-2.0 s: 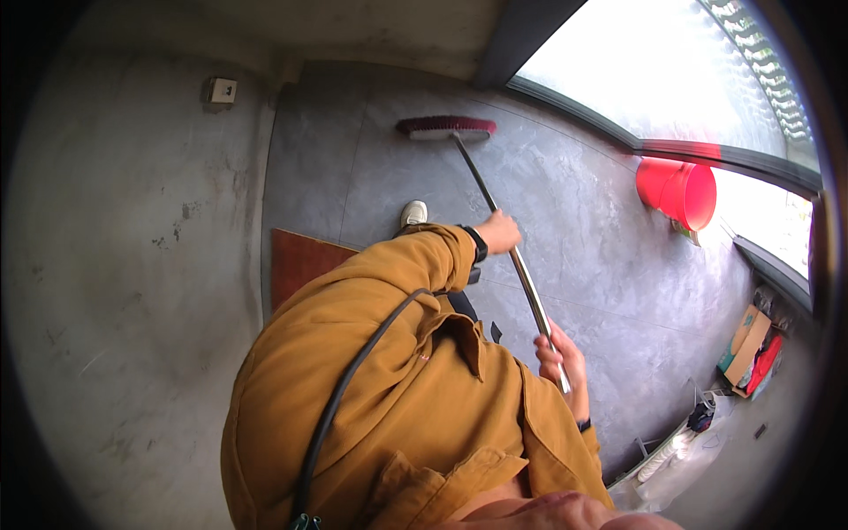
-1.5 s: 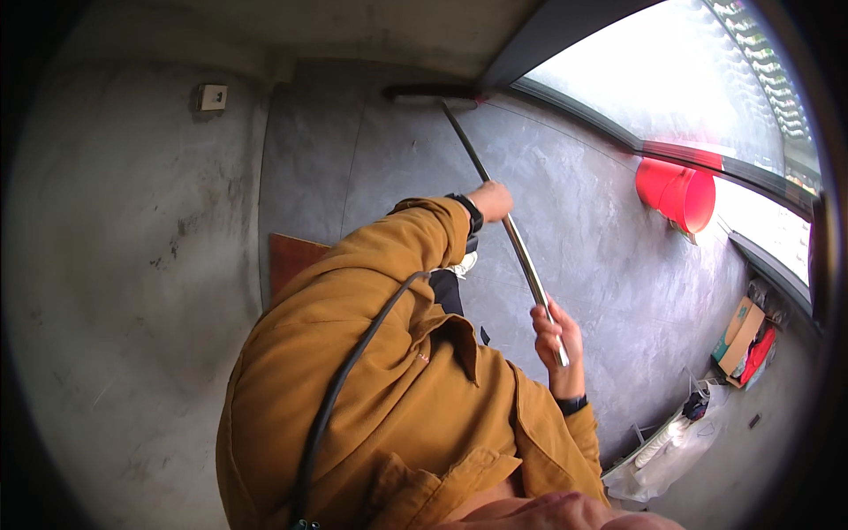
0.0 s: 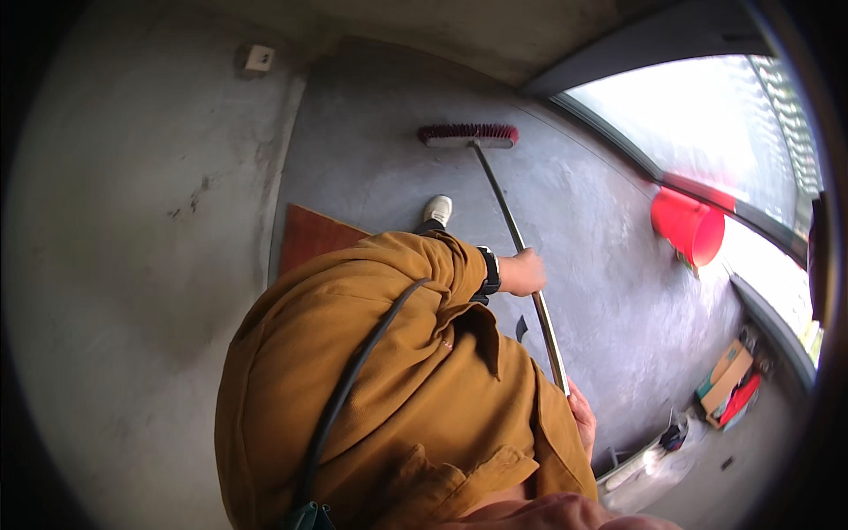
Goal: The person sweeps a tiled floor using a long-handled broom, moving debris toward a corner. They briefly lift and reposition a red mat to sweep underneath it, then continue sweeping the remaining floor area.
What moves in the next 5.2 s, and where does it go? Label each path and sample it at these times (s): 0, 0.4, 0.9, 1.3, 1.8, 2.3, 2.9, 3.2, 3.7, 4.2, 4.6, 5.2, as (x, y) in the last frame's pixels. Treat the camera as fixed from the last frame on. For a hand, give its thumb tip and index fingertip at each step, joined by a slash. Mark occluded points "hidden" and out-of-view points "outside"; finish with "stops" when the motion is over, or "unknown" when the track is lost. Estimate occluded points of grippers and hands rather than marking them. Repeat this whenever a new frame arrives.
long-handled broom with red bristles: (504, 205) (365, 113) (442, 202) (313, 165) (446, 240) (404, 244) (460, 224) (465, 187) (571, 303) (512, 292) (556, 300) (559, 284)
left hand: (522, 280)/(519, 277) (404, 139)/(405, 137) (503, 263)/(500, 265) (362, 177)/(362, 173) (498, 256)/(500, 250) (450, 247)/(450, 243) (517, 241)/(518, 238) (514, 202)/(513, 197) (601, 328)/(599, 328) (553, 301)/(551, 299) (602, 330)/(600, 329) (577, 307)/(576, 303)
right hand: (572, 391)/(562, 368) (475, 204)/(459, 193) (568, 358)/(560, 340) (421, 198)/(416, 209) (578, 331)/(563, 317) (523, 308)/(508, 298) (608, 318)/(592, 301) (579, 266)/(564, 258) (641, 399)/(634, 385) (606, 363)/(595, 354) (651, 403)/(642, 387) (610, 375)/(603, 361)

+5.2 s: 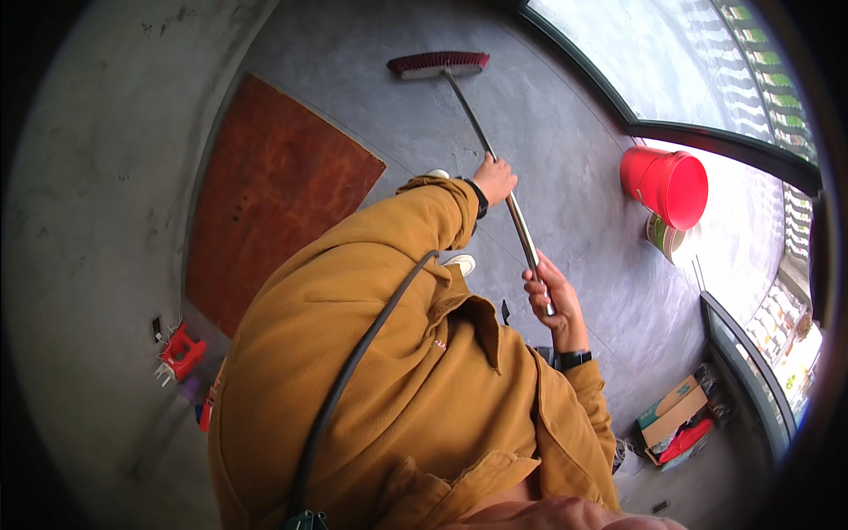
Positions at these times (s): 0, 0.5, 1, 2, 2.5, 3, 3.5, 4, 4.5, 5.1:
long-handled broom with red bristles: (474, 123) (519, 218) (568, 134) (609, 205) (505, 349) (587, 303) (517, 346) (570, 297) (504, 333) (476, 224)
left hand: (503, 184)/(503, 181) (536, 284)/(535, 282) (565, 180)/(568, 177) (591, 255)/(593, 253) (475, 395)/(475, 395) (500, 332)/(519, 334) (470, 346)/(499, 350) (542, 345)/(558, 347) (471, 395)/(478, 399) (490, 277)/(488, 276)
right hand: (540, 265)/(531, 248) (564, 384)/(557, 363) (591, 239)/(581, 238) (592, 318)/(587, 303) (467, 451)/(461, 445) (559, 350)/(550, 350) (482, 448)/(472, 450) (537, 400)/(528, 392) (466, 444)/(460, 433) (498, 353)/(493, 348)

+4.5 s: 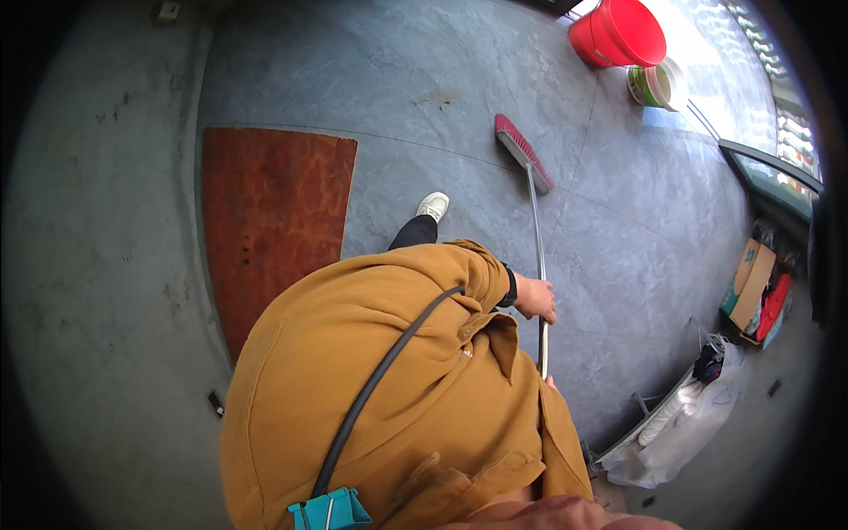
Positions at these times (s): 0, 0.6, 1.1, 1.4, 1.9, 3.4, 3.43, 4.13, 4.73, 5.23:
long-handled broom with red bristles: (537, 227) (447, 110) (505, 244) (512, 245) (515, 225) outside outside (338, 74) (344, 57) (370, 0)
left hand: (535, 318)/(546, 319) (490, 171)/(488, 172) (533, 332)/(534, 327) (535, 346)/(549, 338) (270, 301)/(262, 291) (310, 343)/(306, 341) (306, 342)/(303, 340) (377, 348)/(371, 349) (432, 343)/(426, 345) (496, 330)/(493, 332)
right hand: (551, 373)/(540, 364) (534, 234)/(525, 231) (559, 398)/(552, 381) (563, 416)/(561, 396) (617, 354)/(593, 328) outside outside outside outside outside

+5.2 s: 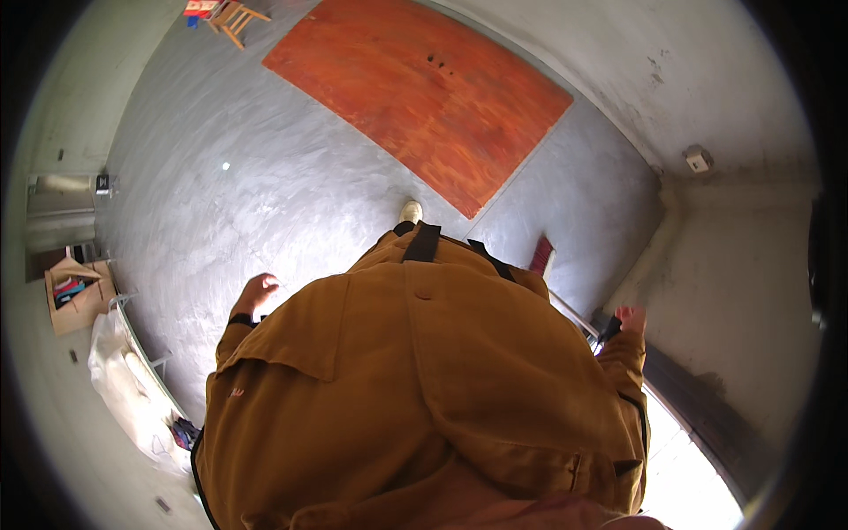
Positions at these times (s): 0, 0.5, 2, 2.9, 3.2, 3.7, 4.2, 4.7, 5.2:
large red-brown wooden board (mat): (419, 90) (419, 90) (422, 145) (431, 121) (435, 106) (428, 60) (419, 10) outside outside
left hand: (277, 287)/(275, 282) (279, 231)/(277, 223) (393, 185)/(392, 189) (381, 150)/(376, 157) (361, 139)/(346, 150) (364, 89)/(369, 92) outside outside outside
right hand: (629, 301)/(628, 303) (605, 287)/(602, 287) (485, 226)/(475, 231) (473, 226)/(470, 234) (473, 218)/(465, 223) (516, 169)/(509, 181) (580, 95)/(576, 98) (632, 100)/(631, 104) (634, 76)/(634, 82)

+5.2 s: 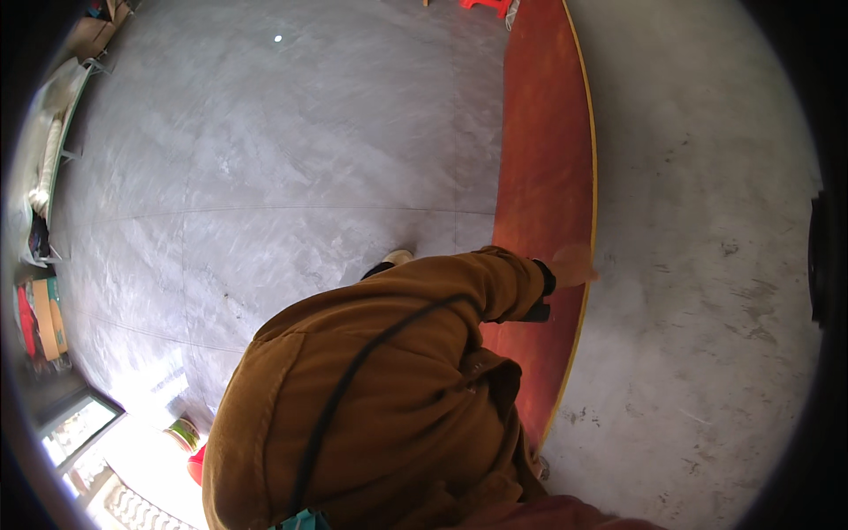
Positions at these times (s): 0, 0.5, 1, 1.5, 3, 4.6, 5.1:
long-handled broom with red bristles: (351, 471) (351, 471) (351, 471) (351, 471) (351, 471) (351, 471) (340, 501)
large red-brown wooden board (mat): (546, 192) (581, 188) (626, 200) (668, 256) (628, 260) (586, 333) (586, 333)
left hand: (593, 276)/(583, 269) (614, 287)/(604, 283) (632, 267)/(622, 260) (656, 198)/(643, 190) (617, 201)/(605, 196) (536, 383)/(534, 377) (482, 387)/(480, 377)
right hand: (538, 449)/(530, 454) (575, 455)/(566, 449) (603, 438)/(598, 436) (613, 432)/(612, 424) (452, 408)/(449, 404) outside outside

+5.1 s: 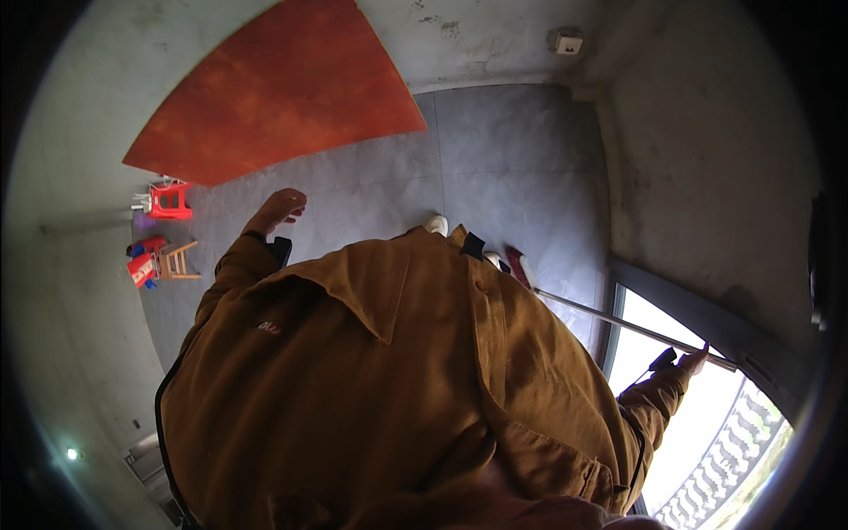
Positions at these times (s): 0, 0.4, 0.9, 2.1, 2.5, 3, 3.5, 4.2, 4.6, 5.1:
long-handled broom with red bristles: (610, 318) (604, 295) (602, 124) (465, 114) (475, 130) (486, 138) (439, 193) (362, 242) (346, 164) (299, 206)
left hand: (305, 199)/(305, 200) (321, 232)/(320, 231) (319, 267)/(318, 267) (463, 117)/(460, 112) (474, 126)/(471, 123) (487, 140)/(484, 136) (459, 190)/(457, 186) (358, 223)/(356, 225) (336, 167)/(334, 171) (292, 180)/(290, 183)
right hand: (709, 338)/(700, 344) (685, 274)/(679, 289) (632, 100)/(627, 112) (418, 102)/(423, 109) (414, 89)/(421, 95) (403, 123)/(419, 127) (419, 178)/(434, 182) (276, 201)/(283, 205) (250, 206)/(253, 203) (219, 167)/(220, 165)

